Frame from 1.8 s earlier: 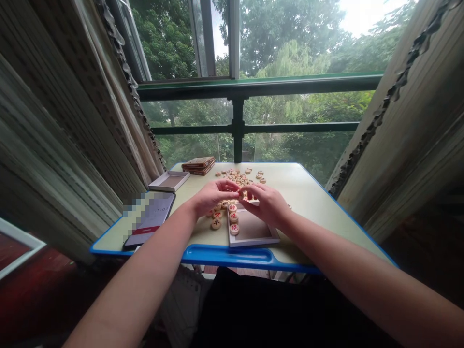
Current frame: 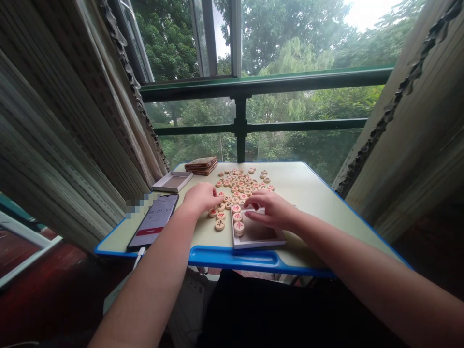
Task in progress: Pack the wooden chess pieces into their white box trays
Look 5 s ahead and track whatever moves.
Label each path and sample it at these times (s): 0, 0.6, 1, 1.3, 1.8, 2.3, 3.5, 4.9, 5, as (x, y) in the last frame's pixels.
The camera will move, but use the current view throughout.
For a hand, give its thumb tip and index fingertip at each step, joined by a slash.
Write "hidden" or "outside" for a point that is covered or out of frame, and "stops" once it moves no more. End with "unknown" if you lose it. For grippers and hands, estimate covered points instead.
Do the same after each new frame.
wooden chess piece, red chariot: hidden hidden hidden (223, 185) (246, 194) (254, 213) (247, 230) (239, 232) (239, 232)
left hand: (223, 199)/(215, 202) (224, 199)/(220, 198) (223, 198)/(221, 195) (229, 189)/(228, 181) (245, 199)/(246, 187) (244, 194)/(243, 193) (235, 187)/(232, 196) (227, 192)/(235, 194) (223, 192)/(233, 191)
right hand: (247, 212)/(245, 211) (257, 203)/(253, 206) (258, 201)/(253, 203) (257, 200)/(254, 202) (249, 194)/(250, 197) (256, 209)/(261, 215) (257, 227)/(255, 229) (255, 197)/(251, 199) (258, 195)/(252, 197)

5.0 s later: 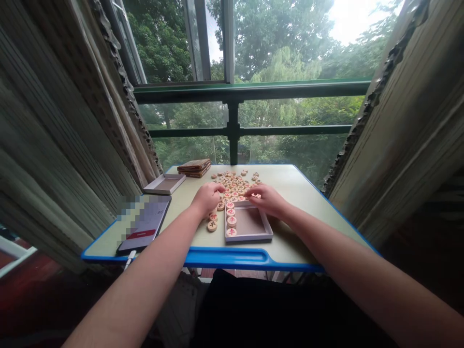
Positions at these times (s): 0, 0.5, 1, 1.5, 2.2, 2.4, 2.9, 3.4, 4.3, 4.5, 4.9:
wooden chess piece, red cannon: hidden hidden hidden (218, 188) (239, 192) (239, 189) (239, 190) (240, 194) (232, 213) stops
left hand: (216, 193)/(226, 192) (214, 193)/(225, 185) (215, 197)/(222, 188) (222, 194)/(222, 189) (240, 193)/(240, 183) (238, 192)/(238, 184) (239, 193)/(241, 186) (240, 197)/(241, 190) (219, 190)/(222, 187) (220, 192)/(222, 191) (220, 185)/(226, 183)
right hand: (249, 196)/(244, 198) (250, 195)/(244, 197) (247, 201)/(244, 203) (247, 201)/(244, 204) (239, 196)/(241, 200) (241, 191)/(241, 197) (241, 194)/(243, 190) (242, 197)/(242, 193) (248, 200)/(249, 199) (264, 187)/(267, 191) (267, 186)/(269, 187)

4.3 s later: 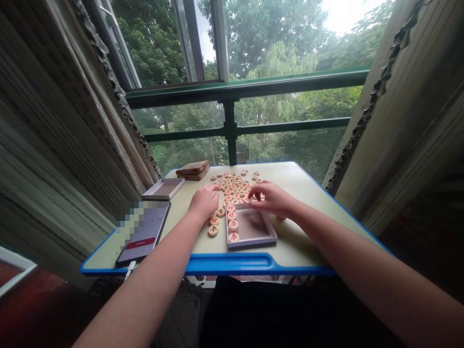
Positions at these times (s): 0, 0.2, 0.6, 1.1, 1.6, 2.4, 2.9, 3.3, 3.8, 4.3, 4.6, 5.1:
wooden chess piece, red horse: hidden hidden hidden hidden hidden hidden hidden hidden (266, 200) (245, 222) (246, 223) (238, 235)
left hand: (218, 192)/(221, 189) (219, 194)/(222, 193) (219, 187)/(225, 184) (234, 190)/(237, 189) (234, 190)/(236, 193) (233, 190)/(234, 191) (234, 191)/(236, 191) (234, 192)/(233, 194) (231, 188)/(229, 195) stops
right hand: (248, 202)/(250, 200) (265, 187)/(268, 190) (267, 185)/(270, 186) (266, 187)/(261, 186) (267, 188)/(261, 187) (274, 194)/(272, 195) (271, 197)/(268, 197) (270, 196)/(271, 197) (267, 198)/(270, 199) (244, 222)/(244, 220) (246, 222)/(247, 221) (236, 236)/(238, 231)

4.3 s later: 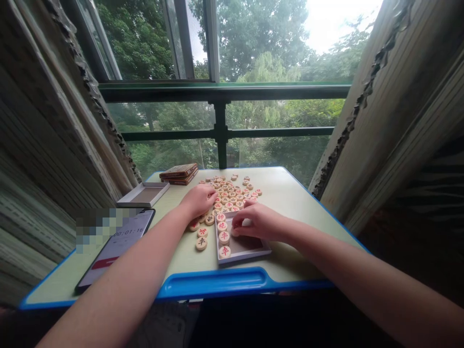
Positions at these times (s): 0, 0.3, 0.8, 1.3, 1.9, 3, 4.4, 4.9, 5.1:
wooden chess piece, red horse: (236, 231) (236, 232) (226, 246) (227, 249) (224, 249) (217, 258) stops
left hand: (218, 193)/(215, 199) (218, 194)/(216, 198) (219, 194)/(216, 200) (219, 195)/(216, 200) (213, 188)/(214, 188) (198, 193)/(205, 184) (199, 194)/(202, 187) (196, 210)/(195, 210) (195, 208)/(193, 209)
right hand: (235, 233)/(235, 230) (238, 233)/(238, 231) (227, 250)/(229, 244) (227, 248)/(227, 250) (226, 240)/(224, 242) (239, 215)/(235, 217) (239, 195)/(238, 197) stops

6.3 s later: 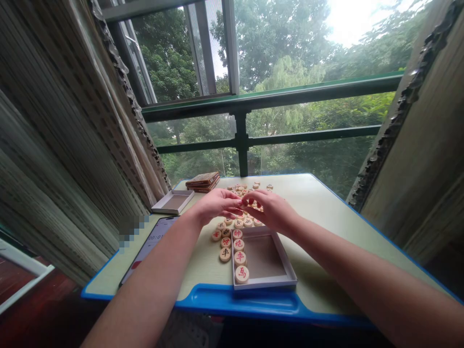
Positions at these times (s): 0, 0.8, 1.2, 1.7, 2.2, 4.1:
wooden chess piece, red horse: (243, 203) (248, 237) stops
left hand: (247, 201)/(243, 204) (238, 197)/(234, 203) (241, 204)/(233, 207) (228, 195)/(229, 195) (232, 199)/(234, 196) (223, 196)/(230, 194)
right hand: (243, 208)/(244, 203) (252, 238)/(252, 237) (252, 238)/(252, 236) (258, 203)/(259, 204) (275, 195)/(274, 191) unknown

